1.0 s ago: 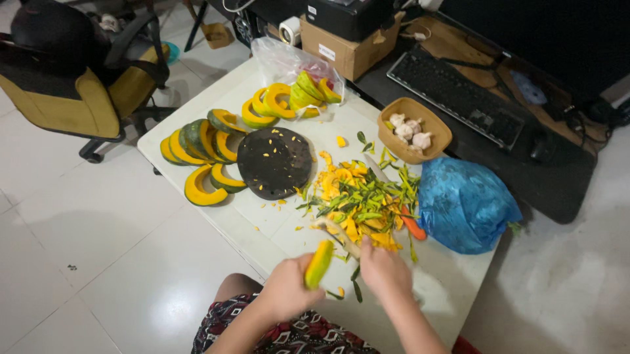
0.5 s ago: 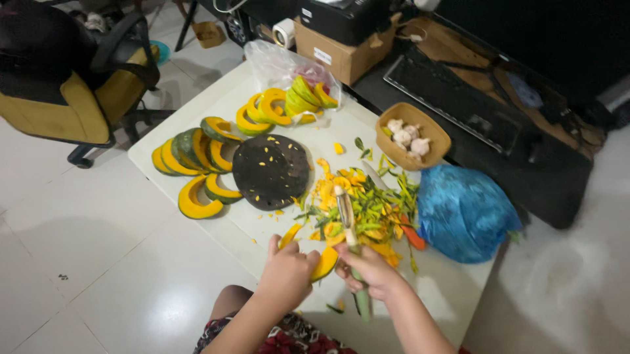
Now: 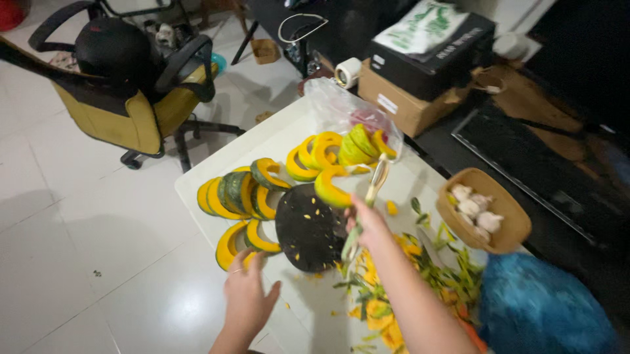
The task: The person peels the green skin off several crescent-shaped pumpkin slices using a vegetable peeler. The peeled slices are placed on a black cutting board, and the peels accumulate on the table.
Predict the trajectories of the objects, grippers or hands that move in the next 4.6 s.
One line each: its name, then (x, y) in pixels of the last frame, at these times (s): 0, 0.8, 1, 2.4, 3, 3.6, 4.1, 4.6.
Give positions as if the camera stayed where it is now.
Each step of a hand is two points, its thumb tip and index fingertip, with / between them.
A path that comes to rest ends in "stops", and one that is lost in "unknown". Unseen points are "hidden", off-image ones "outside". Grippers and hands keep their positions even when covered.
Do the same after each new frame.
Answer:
pale green vegetable peeler: (365, 209) (357, 207) (339, 227) (414, 330) (409, 347) (412, 347) (413, 342) (410, 288)
peeled pumpkin slice: (328, 188) (321, 155) stops
green-skinned pumpkin slice: (226, 247) (222, 246) (260, 246) (368, 307) (367, 307) (371, 302) (375, 300) (340, 272)
left hand: (279, 284)/(263, 251) (231, 254)/(211, 256) (270, 254)/(250, 244) (359, 313)/(368, 327) (356, 308)/(368, 327) (355, 307)/(371, 325) (362, 303)/(375, 325) (360, 294)/(339, 285)
right hand: (352, 196)/(352, 207) (339, 200)/(336, 202) (323, 226)/(317, 227) (434, 315)/(411, 352) (429, 321)/outside (429, 325)/outside (430, 321)/outside (399, 310)/(416, 305)

